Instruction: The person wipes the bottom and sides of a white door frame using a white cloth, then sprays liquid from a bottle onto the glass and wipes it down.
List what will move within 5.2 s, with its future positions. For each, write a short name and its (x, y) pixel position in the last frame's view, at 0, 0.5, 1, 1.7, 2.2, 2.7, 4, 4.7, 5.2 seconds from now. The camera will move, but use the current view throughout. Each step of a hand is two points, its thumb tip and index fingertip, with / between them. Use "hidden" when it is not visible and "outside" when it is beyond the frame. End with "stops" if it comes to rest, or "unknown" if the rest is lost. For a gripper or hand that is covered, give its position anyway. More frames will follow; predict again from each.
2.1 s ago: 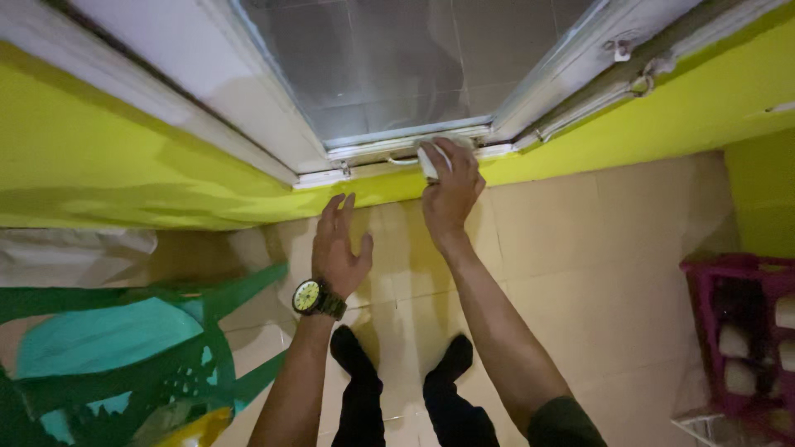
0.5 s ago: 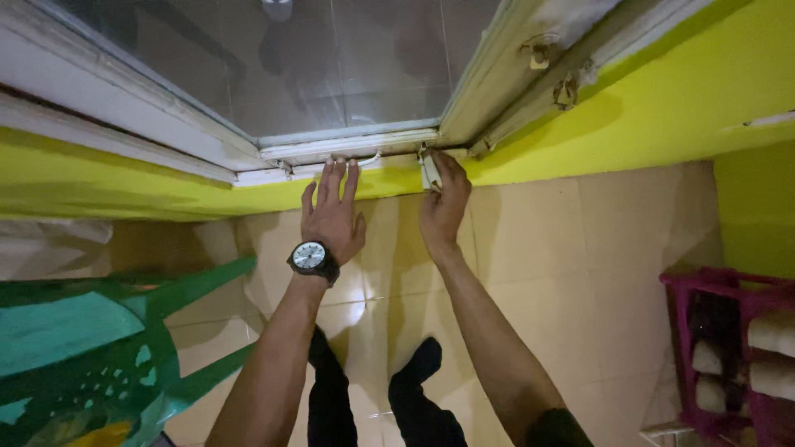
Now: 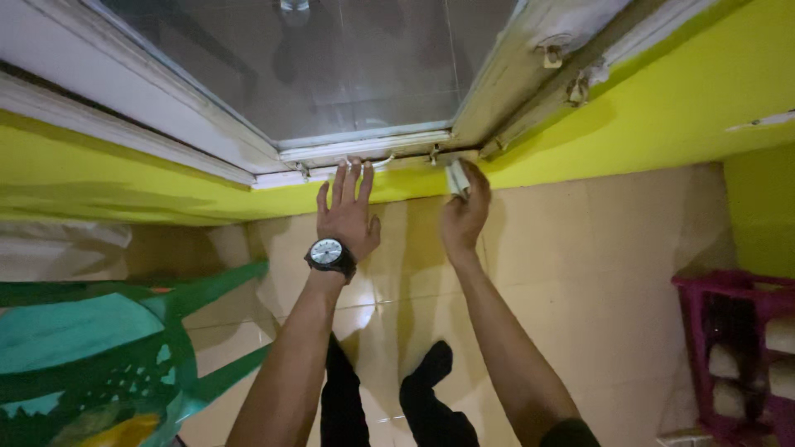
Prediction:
folded white cloth: (458, 178) (465, 177) (473, 170) (459, 172) (414, 180) (418, 179) (404, 167) (378, 154) (373, 165)
left hand: (374, 222)/(366, 163) (374, 223)/(368, 163) (367, 219)/(363, 158) (367, 219)/(362, 160) (371, 216)/(370, 159) (373, 215)/(369, 164) (347, 222)/(334, 181) (335, 223)/(321, 185) (314, 232)/(300, 194)
right hand: (461, 191)/(464, 161) (469, 199)/(471, 161) (471, 197)/(471, 157) (457, 195)/(465, 157) (415, 206)/(411, 167) (419, 199)/(428, 167) (401, 185)/(414, 153) (384, 186)/(367, 146) (386, 184)/(362, 150)

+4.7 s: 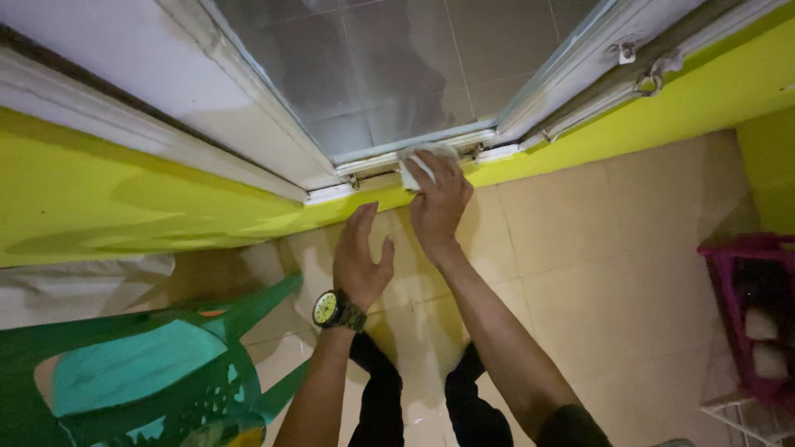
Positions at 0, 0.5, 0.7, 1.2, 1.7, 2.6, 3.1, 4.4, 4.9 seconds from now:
folded white cloth: (420, 165) (416, 176) (413, 175) (417, 182) (415, 183) (423, 184) (397, 190) (419, 192) (409, 191)
left hand: (388, 238)/(372, 204) (369, 249)/(352, 214) (364, 251)/(347, 216) (362, 256)/(346, 222) (369, 257)/(353, 221) stops
right hand: (428, 196)/(409, 160) (430, 194)/(405, 164) (425, 193)/(404, 166) (426, 209)/(407, 178) (428, 210)/(408, 177) (430, 211)/(415, 180) (396, 215)/(380, 187) (423, 197)/(432, 182) (411, 197)/(412, 184)

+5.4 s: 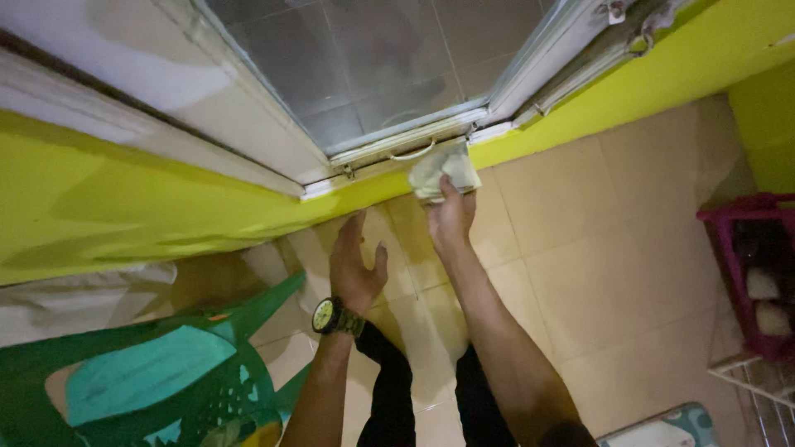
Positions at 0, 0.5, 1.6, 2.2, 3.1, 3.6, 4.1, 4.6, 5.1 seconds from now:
folded white cloth: (443, 171) (442, 161) (438, 167) (483, 158) (470, 158) (475, 159) (430, 174) (390, 186) (399, 185)
left hand: (381, 245)/(361, 210) (388, 249)/(368, 215) (394, 240)/(376, 206) (408, 232)/(390, 197) (410, 228)/(391, 193) (401, 229)/(383, 196) (386, 239)/(364, 205) (365, 251)/(344, 216) (367, 257)/(344, 223)
right hand: (444, 182)/(456, 168) (448, 187)/(446, 145) (437, 187)/(429, 153) (486, 180)/(479, 142) (474, 184)/(466, 144) (480, 182)/(480, 145) (441, 194)/(432, 157) (406, 210)/(389, 180) (411, 203)/(401, 171)

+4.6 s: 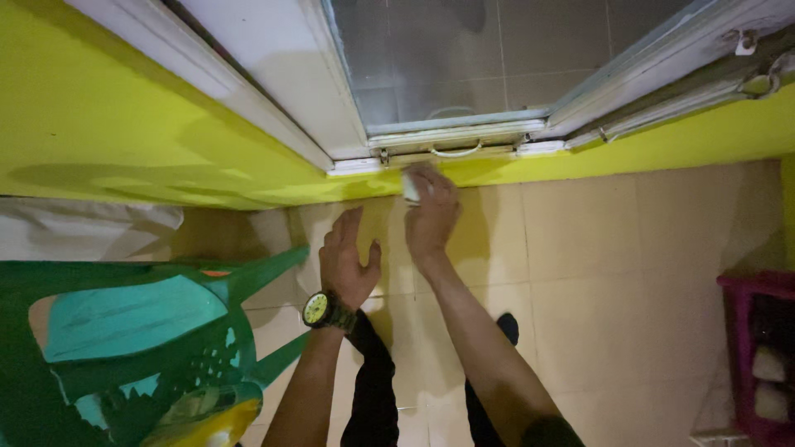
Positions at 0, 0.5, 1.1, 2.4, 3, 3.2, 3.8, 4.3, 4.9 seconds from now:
folded white cloth: (412, 184) (423, 184) (462, 182) (519, 175) (525, 179) (519, 185) (531, 174) (477, 174) (459, 176)
left hand: (374, 245)/(359, 205) (374, 252)/(359, 212) (376, 254)/(361, 214) (418, 244)/(407, 203) (421, 246)/(410, 205) (423, 242)/(413, 198) (433, 217)/(437, 159) (431, 218)/(439, 161) (418, 220)/(440, 160)
right hand: (423, 211)/(413, 177) (430, 205)/(429, 171) (461, 204)/(471, 164) (519, 191)/(515, 161) (527, 196)/(525, 164) (523, 206)/(529, 170) (533, 191)/(543, 154) (474, 194)/(482, 157) (457, 200)/(457, 162)

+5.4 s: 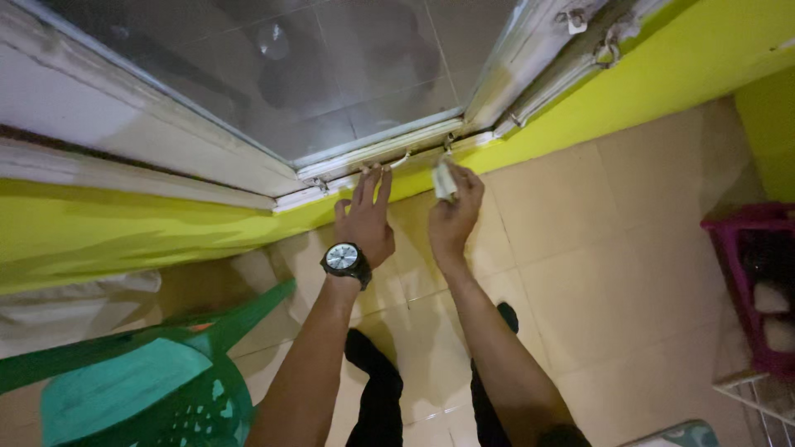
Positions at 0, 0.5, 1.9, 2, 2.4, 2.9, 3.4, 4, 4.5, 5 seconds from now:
folded white cloth: (443, 179) (460, 164) (409, 163) (413, 167) (426, 147) (420, 156) (387, 180) (348, 193) (379, 189) (343, 193)
left hand: (381, 228)/(386, 168) (386, 231)/(384, 170) (374, 250)/(347, 204) (372, 251)/(347, 206) (369, 252)/(342, 207) (350, 258)/(320, 217) (330, 272)/(297, 235) (322, 277)/(286, 241) (321, 279)/(286, 244) (313, 278)/(278, 245)
right hand: (449, 200)/(450, 164) (459, 172)/(467, 147) (416, 187)/(412, 145) (420, 179)/(413, 148) (433, 168)/(418, 132) (429, 174)/(414, 141) (400, 204)/(377, 170) (365, 211)/(346, 173) (385, 211)/(373, 175) (346, 213)/(344, 184)

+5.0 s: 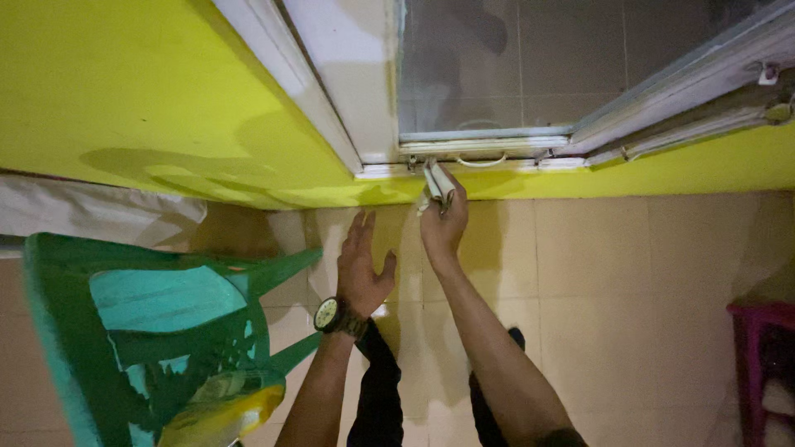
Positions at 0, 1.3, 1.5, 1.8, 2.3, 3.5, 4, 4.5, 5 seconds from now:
folded white cloth: (437, 181) (426, 167) (434, 174) (413, 184) (389, 193) (450, 184) (397, 184) (373, 184) (383, 189)
left hand: (391, 254)/(369, 212) (383, 251)/(361, 210) (381, 251)/(358, 210) (383, 255)/(360, 214) (383, 256)/(357, 219) (379, 265)/(353, 233) (371, 266)/(346, 235) (363, 266)/(338, 236) (366, 265)/(339, 234)
right hand: (433, 201)/(441, 172) (432, 193)/(418, 152) (442, 202)/(433, 159) (425, 215)/(411, 173) (404, 215)/(396, 179) (459, 204)/(447, 169) (412, 206)/(399, 171) (388, 208)/(377, 172) (393, 212)/(391, 176)

